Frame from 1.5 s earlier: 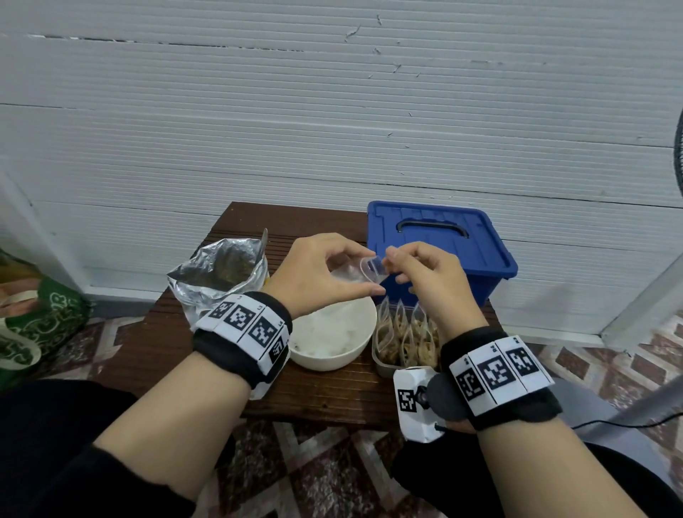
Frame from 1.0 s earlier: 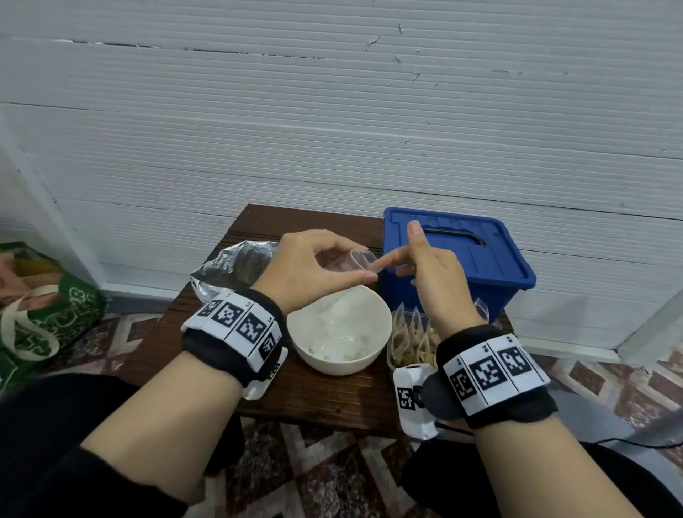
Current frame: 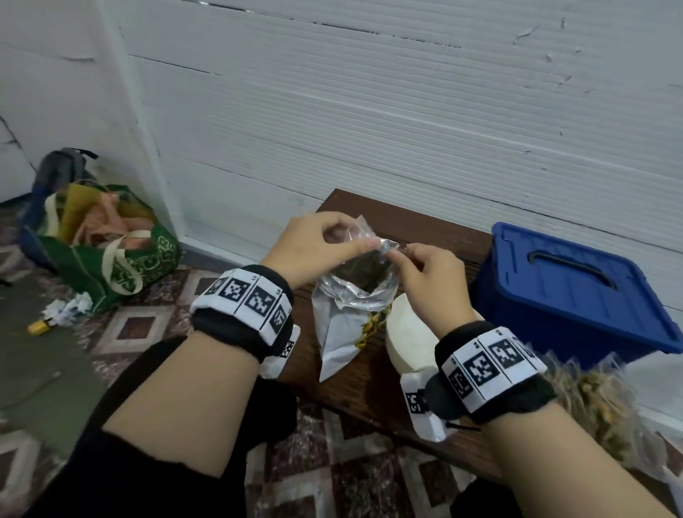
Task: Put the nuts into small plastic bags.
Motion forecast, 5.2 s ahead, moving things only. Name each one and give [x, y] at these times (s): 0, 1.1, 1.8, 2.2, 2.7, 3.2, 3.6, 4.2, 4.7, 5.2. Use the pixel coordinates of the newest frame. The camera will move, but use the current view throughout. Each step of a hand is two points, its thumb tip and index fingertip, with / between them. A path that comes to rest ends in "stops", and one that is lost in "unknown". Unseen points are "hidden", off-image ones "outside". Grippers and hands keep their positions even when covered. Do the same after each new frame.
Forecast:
small clear zip bag: [350, 235] [327, 231] [354, 241] [330, 228] [337, 232] [337, 233] [325, 230] [347, 245] [350, 241] [336, 232]
metal spoon: [386, 252] [413, 254] [399, 216] [440, 188] [375, 268] [396, 266] [423, 242] [409, 229] [398, 211] [437, 211]
left hand: [378, 244]/[365, 238] [356, 246]/[347, 232] [386, 258]/[374, 240] [354, 220]/[347, 217] [365, 224]/[355, 231] [357, 230]/[354, 233] [352, 245]/[343, 228] [373, 272]/[364, 237] [380, 262]/[370, 232] [357, 250]/[345, 221]
right hand: [389, 251]/[391, 276] [472, 228]/[454, 244] [438, 185]/[422, 204] [510, 158]/[488, 163] [370, 266]/[371, 283] [435, 233]/[418, 254] [481, 205]/[460, 222] [458, 194]/[441, 218] [444, 173]/[427, 192] [498, 170]/[476, 179]

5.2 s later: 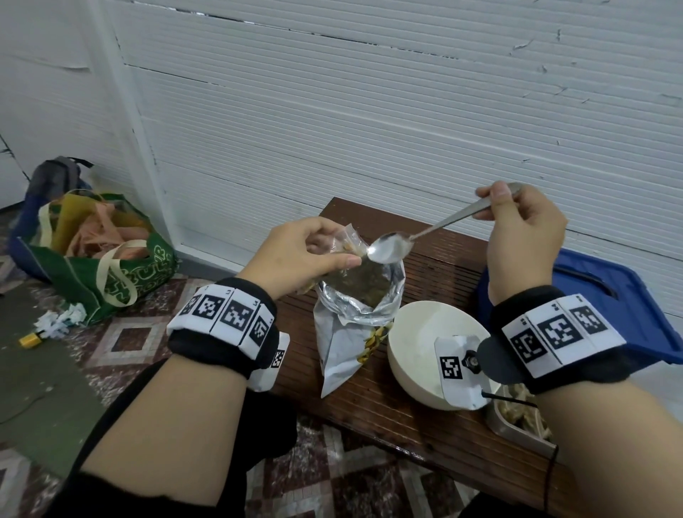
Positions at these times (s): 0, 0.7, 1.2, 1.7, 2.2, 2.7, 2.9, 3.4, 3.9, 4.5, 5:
small clear zip bag: [339, 247] [340, 247] [338, 245] [355, 253] [353, 237] [339, 236] [344, 236] [392, 254] [533, 324] [611, 362] [591, 381]
metal spoon: [440, 225] [390, 281] [421, 261] [426, 233] [428, 202] [413, 263] [399, 265] stops
left hand: [360, 265]/[349, 236] [363, 267]/[354, 239] [353, 264]/[346, 235] [374, 279]/[365, 245] [371, 255]/[357, 235] [362, 237]/[353, 218] [370, 237]/[362, 215] [403, 236]/[400, 216] [526, 311]/[516, 290] [598, 347]/[573, 329] [587, 385]/[564, 360]
right hand: [501, 185]/[480, 194] [409, 255]/[396, 275] [475, 236]/[455, 254] [482, 199]/[464, 222] [488, 163]/[467, 169] [429, 238]/[423, 249] [397, 257]/[399, 267] [430, 260]/[426, 263] [574, 312]/[555, 307] [678, 348]/[656, 342] [682, 351]/[659, 342]

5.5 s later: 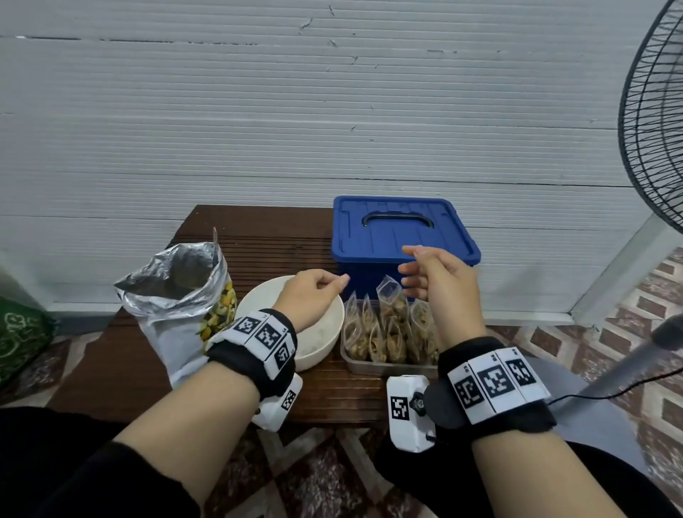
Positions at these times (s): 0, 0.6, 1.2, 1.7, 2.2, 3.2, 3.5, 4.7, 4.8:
small clear zip bag: hidden [306, 331] [330, 258] [336, 277] [340, 277] [326, 274] [286, 247] [117, 232] [119, 233]
metal spoon: [216, 249] [216, 249] [216, 249] [216, 249] [216, 249] [216, 249] [216, 249] [201, 254] [200, 251]
left hand: [347, 275]/[344, 284] [319, 322]/[312, 311] [313, 257]/[321, 255] [319, 242]/[327, 258] [342, 267]/[311, 225] [356, 293]/[348, 262] [317, 267]/[305, 234] [137, 231]/[142, 229] [137, 230]/[146, 230]
right hand: [417, 251]/[402, 249] [400, 249]/[387, 244] [353, 262]/[360, 253] [352, 278]/[362, 251] [359, 273]/[371, 245] [356, 270]/[365, 246] [346, 247]/[346, 236] [192, 244]/[194, 255] [189, 243]/[190, 250]

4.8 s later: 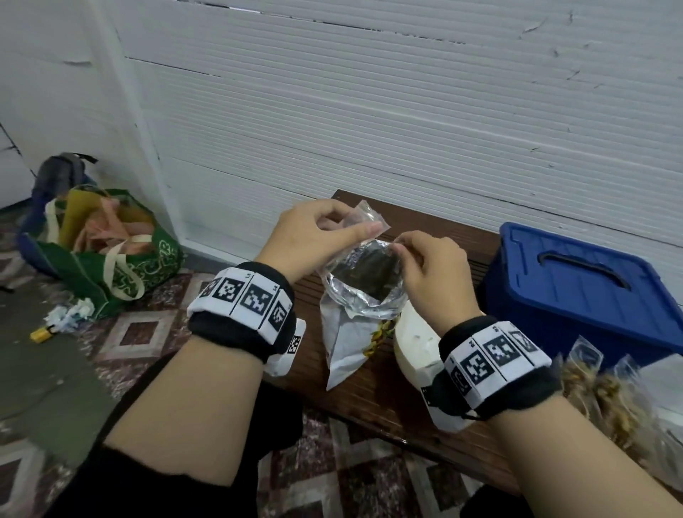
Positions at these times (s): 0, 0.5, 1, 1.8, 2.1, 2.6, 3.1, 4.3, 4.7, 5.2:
small clear zip bag: [354, 224] [357, 224] [332, 243] [348, 250] [348, 249] [365, 248] [337, 221] [338, 228] [339, 240] [354, 238]
metal spoon: [392, 254] [392, 278] [427, 250] [417, 233] [419, 231] [408, 223] [455, 185] [410, 263] [441, 225] [403, 212]
left hand: [384, 229]/[368, 226] [383, 231]/[369, 228] [356, 268]/[347, 241] [372, 279]/[362, 242] [369, 282]/[363, 239] [401, 275]/[384, 244] [356, 227]/[346, 217] [361, 239]/[349, 223] [363, 262]/[353, 234] [382, 259]/[370, 232]
right hand: [395, 246]/[389, 252] [422, 245]/[409, 254] [495, 219]/[474, 228] [481, 194]/[460, 205] [486, 193]/[464, 205] [457, 183]/[439, 190] [534, 150]/[517, 146] [470, 229]/[450, 238] [509, 192]/[484, 200] [460, 167]/[443, 172]

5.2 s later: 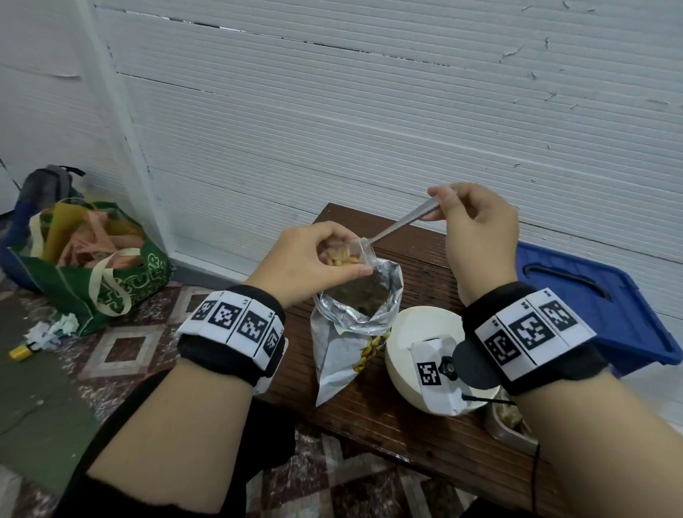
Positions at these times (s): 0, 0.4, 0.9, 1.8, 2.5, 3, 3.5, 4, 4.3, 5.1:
small clear zip bag: [345, 254] [328, 241] [334, 252] [327, 251] [339, 260] [344, 250] [334, 242] [339, 241] [346, 246] [514, 315]
metal spoon: [392, 229] [431, 204] [371, 280] [418, 266] [410, 239] [400, 222] [441, 228] [398, 268] [392, 277] hidden
left hand: [372, 274]/[360, 248] [345, 248]/[334, 236] [353, 258]/[344, 253] [348, 265]/[337, 246] [364, 283]/[356, 253] [367, 263]/[354, 245] [353, 238]/[343, 231] [349, 231]/[351, 225] [362, 226]/[354, 218] [498, 291]/[495, 277]
right hand: [445, 186]/[429, 191] [508, 170]/[492, 168] [372, 279]/[366, 283] [478, 236]/[455, 245] [471, 200]/[449, 205] [462, 178]/[446, 178] [511, 193]/[494, 192] [402, 263]/[399, 272] [396, 266]/[400, 276] [539, 306]/[531, 307]

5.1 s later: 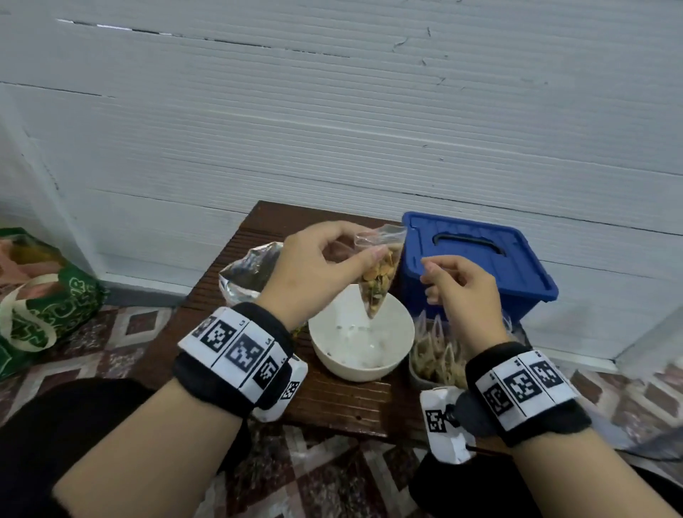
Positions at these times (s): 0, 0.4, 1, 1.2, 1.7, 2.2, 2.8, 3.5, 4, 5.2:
small clear zip bag: [378, 269] [443, 307] [457, 315] [457, 317] [455, 322] [448, 326] [448, 326] [448, 326] [448, 326] hidden
small clear zip bag: hidden hidden hidden hidden hidden hidden [369, 343] [425, 289] [418, 285] [432, 306]
left hand: [378, 253]/[376, 241] [430, 299]/[427, 293] [441, 306]/[435, 301] [444, 309]/[436, 303] [450, 321]/[434, 306] [384, 303]/[381, 298] [384, 343]/[366, 325] [435, 292]/[417, 276] [403, 273]/[386, 261] [454, 343]/[453, 282]
right hand: [428, 264]/[422, 265] [516, 254]/[508, 252] [527, 258]/[522, 256] [528, 260]/[523, 259] [521, 259]/[518, 257] [490, 269]/[484, 268] [462, 275]/[458, 276] [442, 291]/[441, 295] [437, 305]/[441, 290] [431, 303]/[425, 307]

